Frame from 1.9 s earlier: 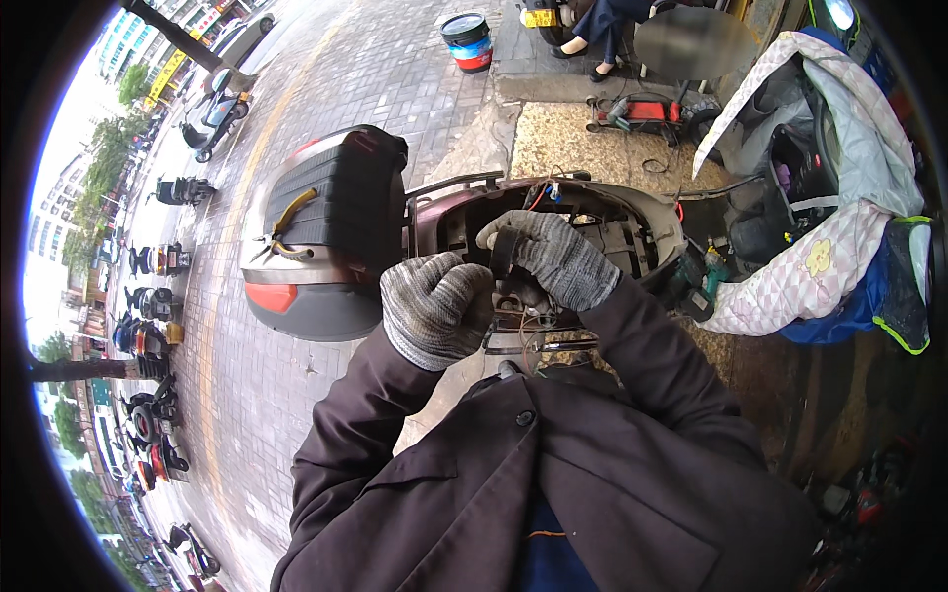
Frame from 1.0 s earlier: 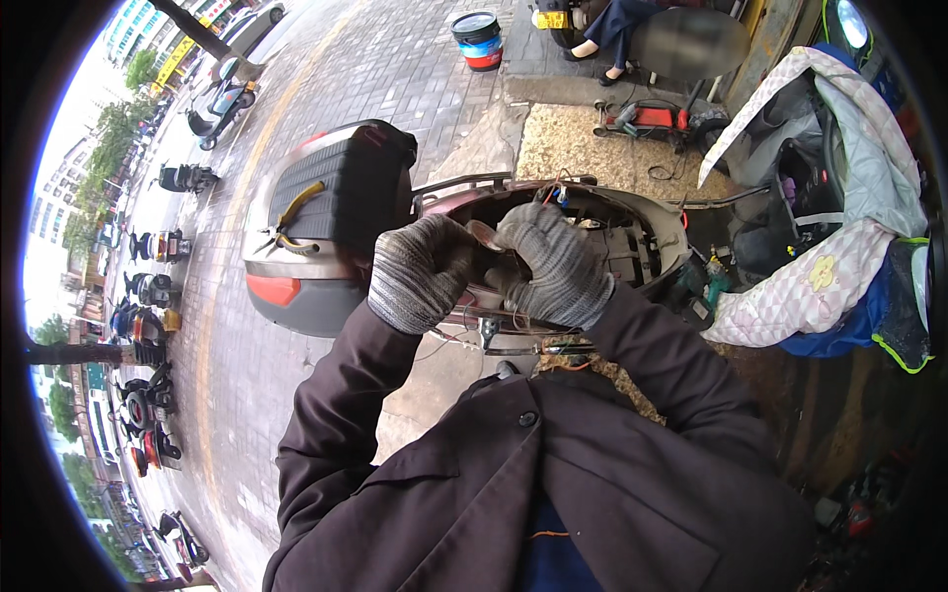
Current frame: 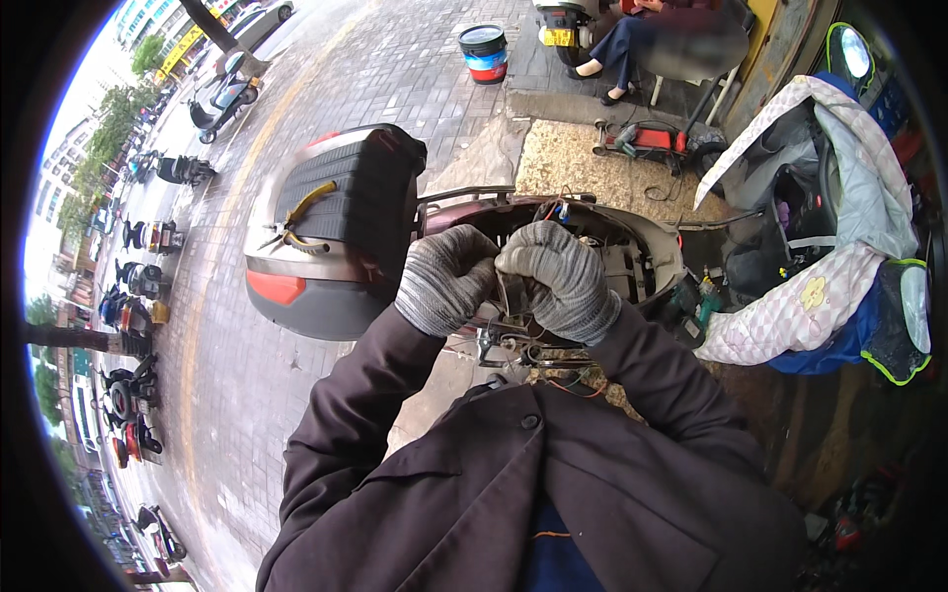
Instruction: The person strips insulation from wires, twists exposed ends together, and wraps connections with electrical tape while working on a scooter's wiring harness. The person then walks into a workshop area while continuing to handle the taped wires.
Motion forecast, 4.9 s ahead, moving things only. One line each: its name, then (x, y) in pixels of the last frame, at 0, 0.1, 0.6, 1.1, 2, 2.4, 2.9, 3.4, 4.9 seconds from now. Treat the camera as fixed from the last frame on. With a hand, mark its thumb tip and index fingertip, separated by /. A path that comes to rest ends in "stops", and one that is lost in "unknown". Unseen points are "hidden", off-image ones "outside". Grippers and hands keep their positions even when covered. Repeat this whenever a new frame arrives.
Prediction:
roll of black electrical tape: (512, 290) (517, 272) (509, 236) (489, 239) (492, 293) (477, 277) (440, 273) (433, 263) (473, 302)
bundle of colored wires with connectors: (524, 329) (531, 321) (548, 312) (552, 309) (533, 316) (514, 318) (474, 313) (471, 312) (515, 324)
left hand: (487, 263)/(493, 260) (489, 264)/(499, 258) (491, 267)/(490, 259) (486, 274)/(493, 232) (494, 315)/(488, 246) (500, 318)/(480, 255) (443, 298)/(453, 262) (430, 266)/(446, 264) (494, 344)/(470, 271)
right hand: (519, 276)/(504, 261) (524, 257)/(511, 239) (514, 238)/(518, 233) (510, 264)/(515, 257) (502, 267)/(502, 264) (491, 263)/(496, 261) (483, 281)/(475, 270) (476, 282)/(476, 274) (495, 269)/(488, 268)

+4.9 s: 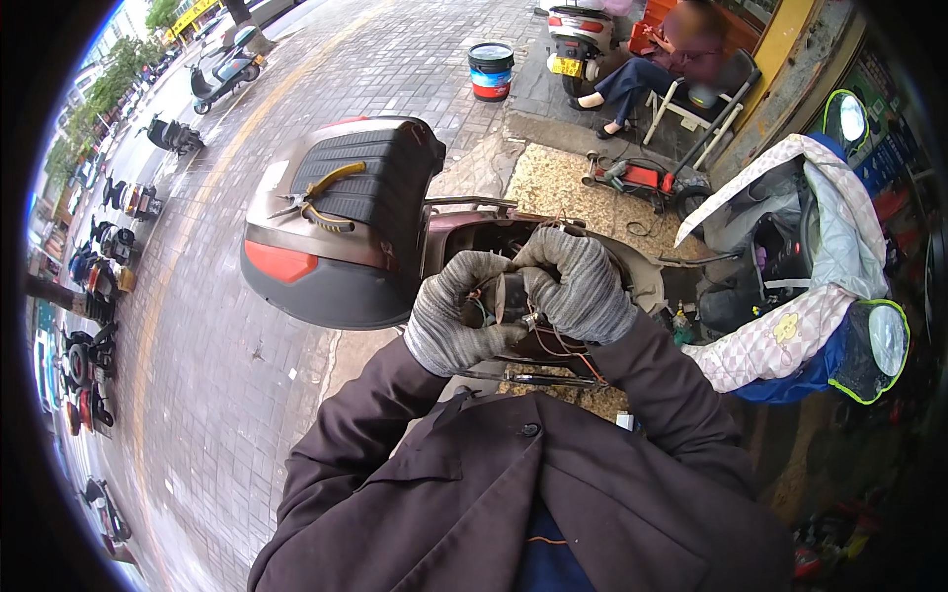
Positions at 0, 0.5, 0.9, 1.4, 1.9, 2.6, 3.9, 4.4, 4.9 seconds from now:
roll of black electrical tape: (510, 297) (489, 253) hidden hidden hidden hidden (588, 288) (456, 207) (340, 144)
bundle of colored wires with connectors: (542, 323) (505, 310) (513, 318) (519, 314) (512, 305) (505, 279) (544, 292) (507, 281) (460, 289)
left hand: (526, 339)/(509, 267) (490, 257)/(483, 244) (503, 303)/(502, 286) (499, 301)/(499, 294) (498, 286)/(495, 283) (512, 299)/(498, 294) (548, 289)/(543, 302) (532, 309)/(531, 317) (507, 309)/(499, 311)
right hand: (530, 270)/(523, 268) (515, 279)/(513, 277) (518, 296)/(520, 290) (521, 292)/(523, 286) (516, 309)/(520, 282) (508, 295)/(510, 294) (590, 263)/(569, 269) (418, 175)/(422, 152) (337, 140)/(344, 122)

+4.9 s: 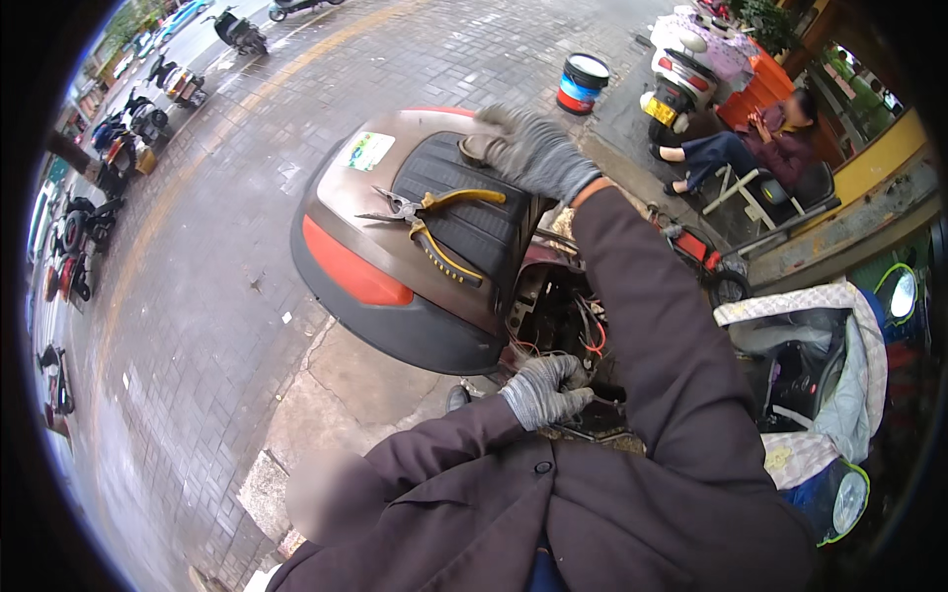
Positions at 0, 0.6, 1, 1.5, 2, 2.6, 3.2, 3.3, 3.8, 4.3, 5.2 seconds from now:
bundle of colored wires with connectors: (542, 355) (625, 349) (633, 375) (634, 384) (624, 389) (609, 388) (630, 396) (629, 398) (648, 393) (619, 382) (631, 394)
left hand: (583, 393)/(575, 392) (624, 364)/(611, 368) (624, 348)/(628, 353) (635, 397)/(631, 369) (606, 388)/(611, 369) (597, 375)/(610, 361) (623, 384)/(623, 382) (624, 385)/(623, 383) (643, 374)/(635, 377) (650, 374)/(641, 380) (631, 369)/(638, 361)
right hand: (469, 142)/(478, 117) (637, 358)/(635, 334) (662, 362)/(654, 360) (662, 368)/(658, 361) (656, 385)/(653, 374) (619, 388)/(625, 381) (669, 394)/(671, 381) (662, 397)/(670, 377) (696, 344)/(692, 346) (625, 366)/(626, 354) (639, 370)/(651, 341)

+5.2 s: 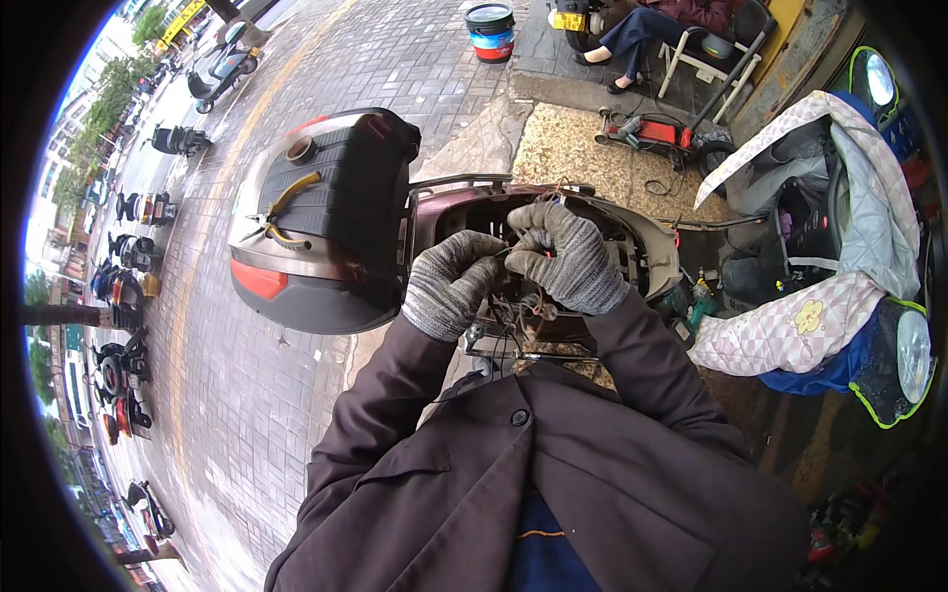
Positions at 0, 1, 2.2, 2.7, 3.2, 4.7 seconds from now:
bundle of colored wires with connectors: (512, 290) (507, 304) (490, 305) (486, 321) (490, 301) (509, 308)
left hand: (494, 264)/(503, 252) (505, 288)/(509, 281) (482, 276)/(492, 285) (487, 283)/(498, 290) (486, 287)/(492, 290) (513, 288)/(521, 288)
right hand: (509, 262)/(513, 226) (500, 275)/(503, 266) (501, 274)/(503, 265) (498, 283)/(493, 263) (510, 267)/(505, 261) (526, 278)/(524, 268)

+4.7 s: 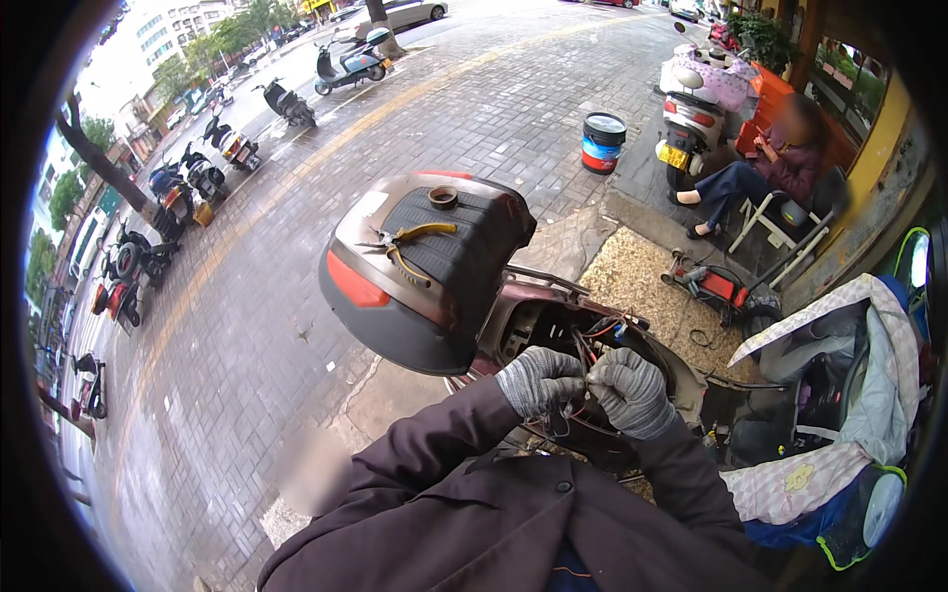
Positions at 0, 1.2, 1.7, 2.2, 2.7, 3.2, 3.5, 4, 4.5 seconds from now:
bundle of colored wires with connectors: (572, 403) (566, 436) (624, 465) (718, 512) (764, 572) (787, 580) outside hidden hidden
left hand: (581, 388)/(584, 390) (573, 424)/(576, 418) (623, 464)/(627, 456) (698, 509)/(709, 510) (757, 568)/(760, 569) (796, 578)/(796, 576) (817, 577)/(821, 570) unknown
right hand: (595, 384)/(597, 376) (585, 424)/(589, 422) (637, 470)/(641, 474) (718, 531)/(715, 537) (762, 582)/(774, 577) (785, 581)/(797, 576) (811, 572)/(816, 568) unknown

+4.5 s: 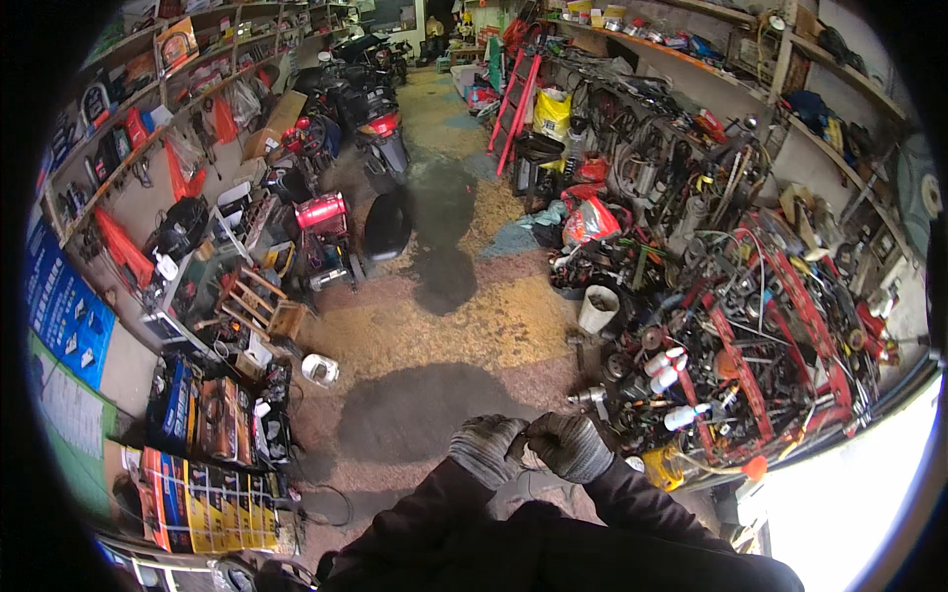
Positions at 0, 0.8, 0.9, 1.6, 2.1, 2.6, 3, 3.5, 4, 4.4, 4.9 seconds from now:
bundle of colored wires with connectors: (524, 465) (489, 199) (487, 194) (460, 127) (454, 97) (444, 85) (445, 78) (446, 74) (438, 65) (438, 57) (429, 52)
left hand: (522, 439)/(523, 426) (486, 192)/(487, 200) (484, 188)/(486, 195) (460, 122)/(461, 128) (453, 97)/(451, 97) (444, 84)/(442, 86) (442, 77)/(442, 77) (444, 75)/(445, 75) (437, 67)/(436, 67) (435, 56)/(435, 56) (423, 51)/(423, 54)
right hand: (533, 445)/(529, 436) (492, 192)/(489, 184) (491, 184)/(489, 178) (465, 124)/(463, 122) (455, 95)/(454, 93) (447, 83)/(446, 82) (445, 77)/(445, 76) (447, 70)/(447, 70) (440, 63)/(440, 63) (439, 58)/(438, 57) (433, 51)/(433, 51)

